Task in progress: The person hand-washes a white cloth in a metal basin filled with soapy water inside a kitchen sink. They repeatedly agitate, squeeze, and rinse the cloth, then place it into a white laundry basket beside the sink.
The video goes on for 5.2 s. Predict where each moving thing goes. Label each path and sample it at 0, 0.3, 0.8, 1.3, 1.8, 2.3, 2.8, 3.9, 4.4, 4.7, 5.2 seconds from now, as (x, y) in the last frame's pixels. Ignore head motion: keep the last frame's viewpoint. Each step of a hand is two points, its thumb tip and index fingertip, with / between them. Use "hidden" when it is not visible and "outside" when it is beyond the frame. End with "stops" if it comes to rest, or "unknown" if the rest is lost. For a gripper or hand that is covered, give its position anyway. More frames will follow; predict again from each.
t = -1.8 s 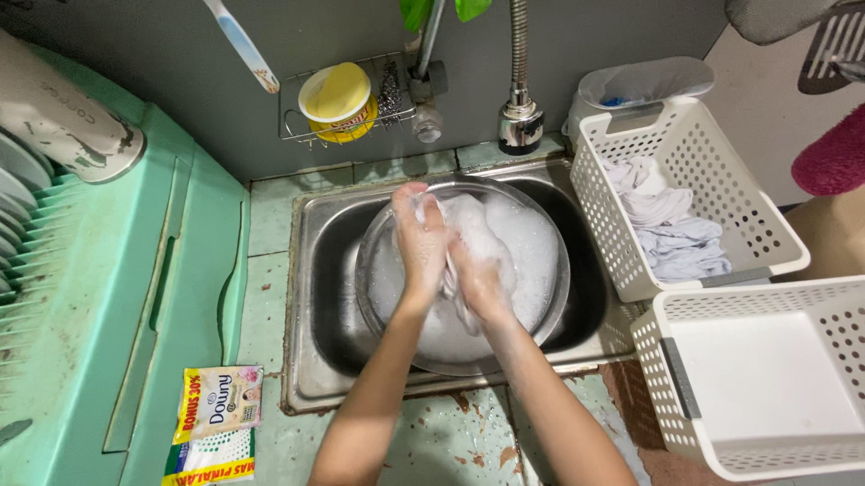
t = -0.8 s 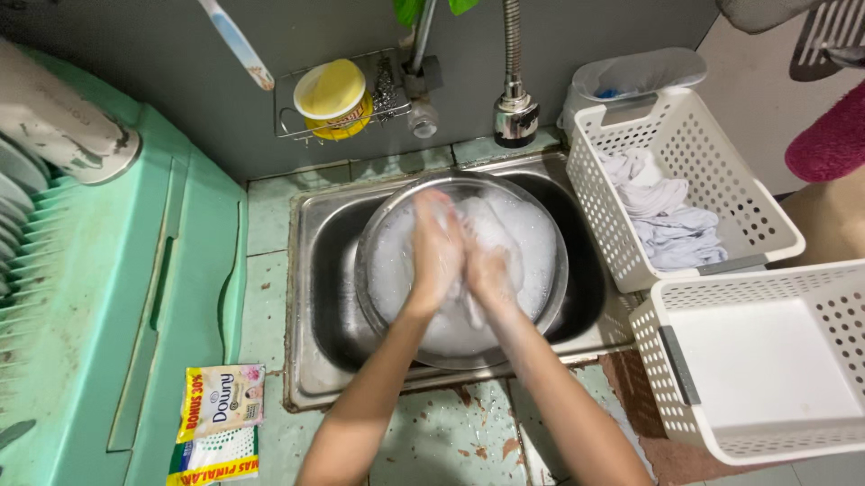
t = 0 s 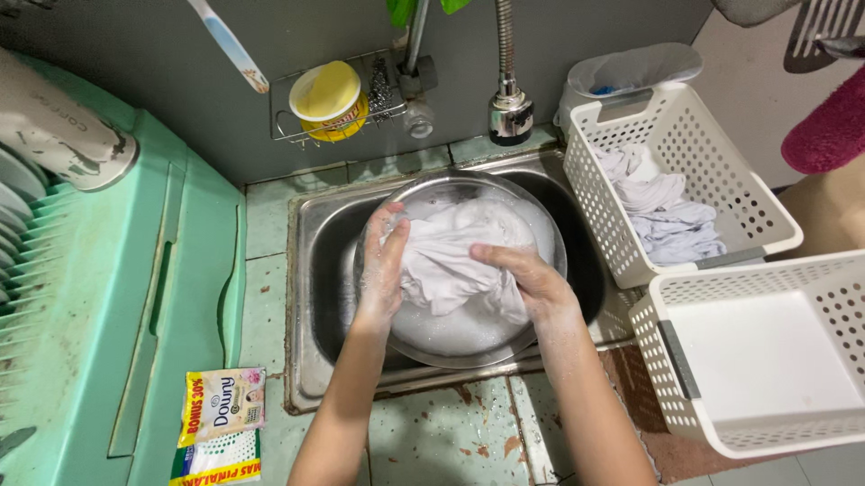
wet white cloth: (457, 259) (459, 257) (459, 261) (455, 258) (455, 262) (458, 262) (478, 245) (478, 250) (477, 237) (479, 233) (474, 238)
left hand: (405, 223)/(401, 207) (414, 225)/(410, 208) (414, 228)/(412, 213) (404, 228)/(400, 212) (404, 228)/(399, 209) (410, 230)/(396, 211) (438, 234)/(427, 218) (444, 221)/(429, 202) (452, 244)/(438, 229) (456, 243)/(443, 222) (444, 208)/(430, 190)
right hand: (479, 250)/(465, 248) (487, 245)/(471, 243) (469, 250)/(462, 259) (474, 257)/(473, 258) (479, 260)/(468, 259) (477, 247)/(456, 254) (463, 246)/(460, 280) (464, 261)/(469, 267) (466, 247)/(467, 260) (473, 234)/(468, 254) (459, 250)/(462, 266)

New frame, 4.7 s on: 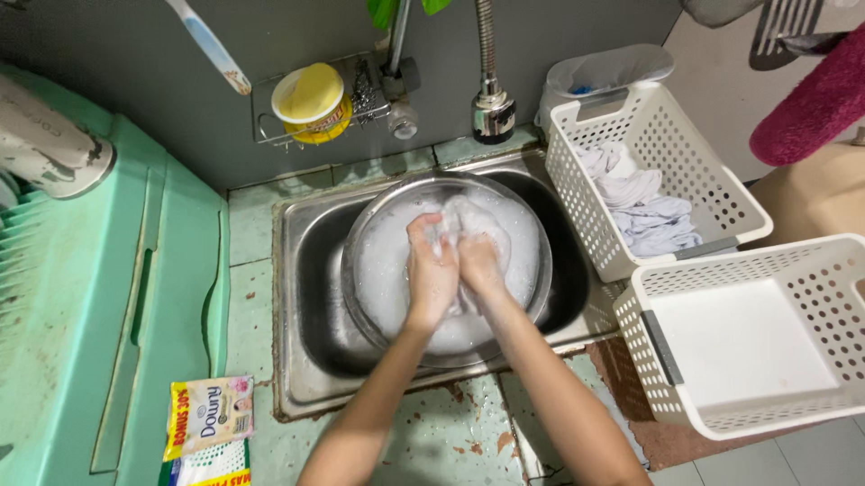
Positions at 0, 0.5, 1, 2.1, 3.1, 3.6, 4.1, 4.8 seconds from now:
wet white cloth: (468, 232) (462, 237) (461, 235) (462, 235) (470, 234) (472, 239) (476, 235) (442, 262)
left hand: (445, 242)/(432, 222) (433, 207)/(418, 191) (435, 225)/(423, 204) (434, 241)/(424, 224) (455, 244)/(444, 222) (446, 220)/(430, 197) (458, 241)/(448, 222) (388, 221)/(375, 200)
right hand: (462, 234)/(457, 253) (448, 250)/(452, 266) (450, 244)/(448, 269) (444, 247)/(442, 266) (456, 241)/(446, 248) (451, 243)/(445, 251) (456, 241)/(448, 247) (463, 255)/(453, 250)

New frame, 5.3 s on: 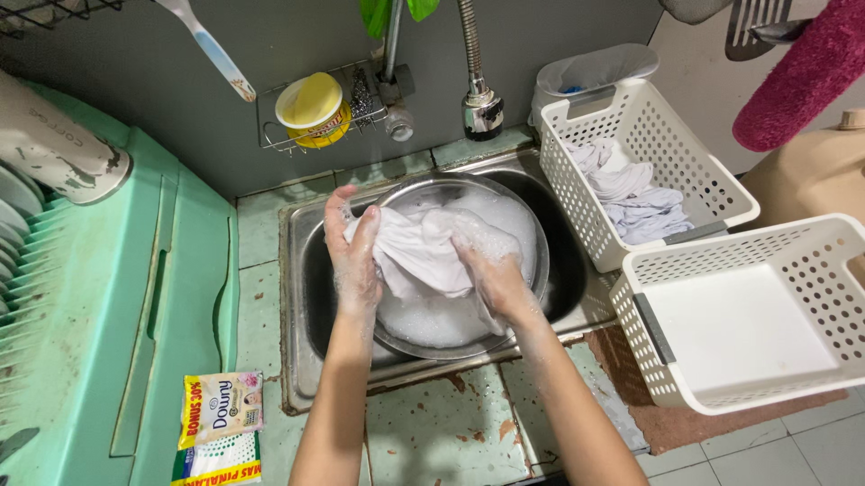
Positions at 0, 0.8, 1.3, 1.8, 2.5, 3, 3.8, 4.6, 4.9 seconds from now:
wet white cloth: (432, 250) (446, 252) (483, 234) (478, 237) (446, 253) (460, 243) (461, 247) (469, 242) (453, 252)
left hand: (374, 213)/(353, 188) (404, 220)/(384, 198) (471, 235)/(459, 210) (449, 215)/(433, 197) (399, 172)/(406, 161) (420, 219)/(411, 170) (440, 215)/(422, 206) (456, 229)/(439, 218) (393, 189)/(390, 187)
right hand: (464, 248)/(476, 250) (480, 228)/(457, 225) (470, 235)/(461, 259) (468, 241)/(462, 280) (470, 236)/(450, 236) (502, 244)/(466, 237) (457, 246)/(449, 258) (460, 227)/(457, 238) (468, 239)/(445, 240)

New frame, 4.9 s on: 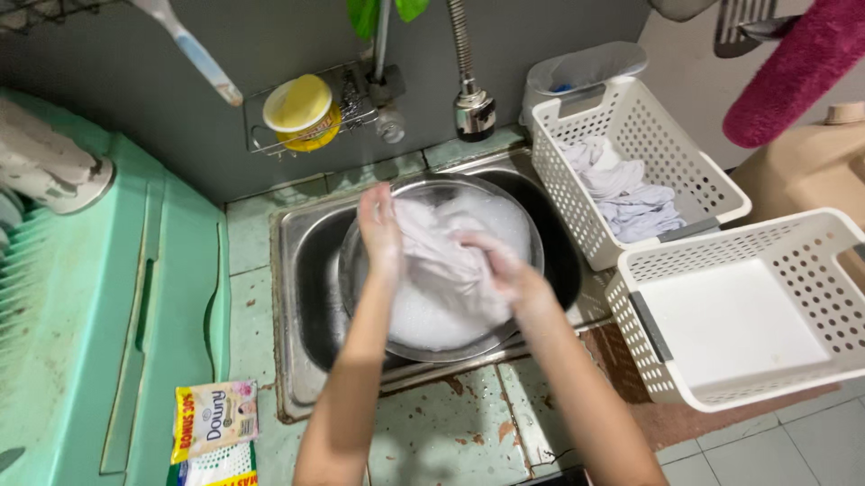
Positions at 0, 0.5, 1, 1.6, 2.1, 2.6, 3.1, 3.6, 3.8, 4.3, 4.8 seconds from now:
wet white cloth: (446, 252) (461, 240) (467, 259) (483, 251) (450, 259) (456, 258) (473, 268) (456, 260) (456, 262) (444, 241) (425, 229)
left hand: (384, 190)/(381, 187) (413, 219)/(420, 197) (431, 233)/(438, 241) (454, 251)/(451, 239) (408, 239)/(397, 216) (395, 237)/(404, 237) (419, 267)/(413, 260) (454, 264)/(445, 257) (449, 264)/(442, 260) (413, 227)/(416, 227) (380, 216)/(373, 200)
right hand: (461, 240)/(438, 241) (537, 206)/(474, 208) (495, 236)/(471, 229) (502, 241)/(480, 238) (478, 260)/(466, 252) (487, 241)/(479, 241) (478, 253)/(476, 259) (458, 259)/(464, 270) (465, 246)/(464, 259) (479, 223)/(468, 229) (444, 248)/(450, 267)

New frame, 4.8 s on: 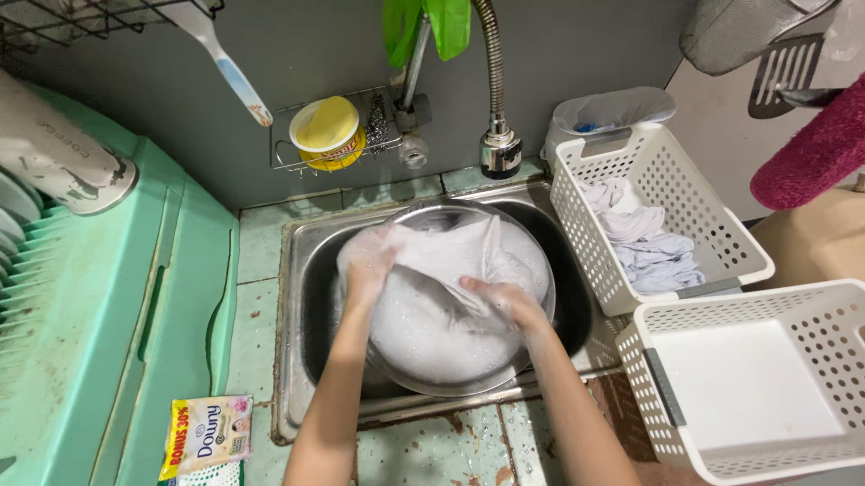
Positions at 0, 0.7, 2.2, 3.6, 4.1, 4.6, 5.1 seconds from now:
wet white cloth: (446, 263) (474, 279) (483, 265) (476, 303) (466, 306) (456, 305) (452, 299)
left hand: (403, 247)/(397, 230) (449, 294)/(447, 288) (477, 267)/(477, 269) (446, 289)/(460, 292) (425, 281)/(443, 281) (442, 301)/(429, 297) (437, 298)/(423, 294)
right hand: (465, 285)/(467, 302) (469, 288)/(467, 294) (477, 264)/(463, 267) (487, 295)/(464, 302) (479, 295)/(462, 305) (463, 301)/(470, 310) (445, 296)/(454, 297)

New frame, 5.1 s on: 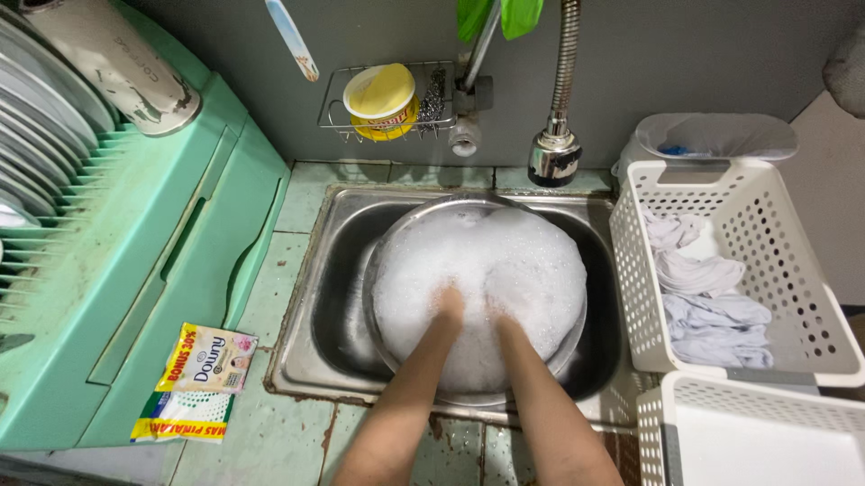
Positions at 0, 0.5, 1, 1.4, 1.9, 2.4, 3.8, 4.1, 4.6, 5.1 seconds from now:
wet white cloth: (472, 304) (471, 297) (486, 269) (480, 274) (470, 280) (471, 279) (475, 299) (474, 314) (478, 326) (486, 310)
left hand: (461, 298)/(448, 290) (464, 278)/(455, 272) (480, 243)/(463, 229) (472, 251)/(453, 235) (461, 234)/(441, 210) (458, 230)/(444, 218) (459, 302)/(453, 290) (437, 273)/(434, 275) (498, 299)/(493, 289) (486, 269)/(485, 259)
right hand: (467, 299)/(477, 303) (481, 272)/(477, 279) (479, 252)/(465, 248) (476, 263)/(462, 253) (455, 285)/(457, 252) (472, 260)/(453, 248) (503, 281)/(475, 273) (485, 301)/(472, 304) (471, 293)/(460, 286) (495, 277)/(478, 277)

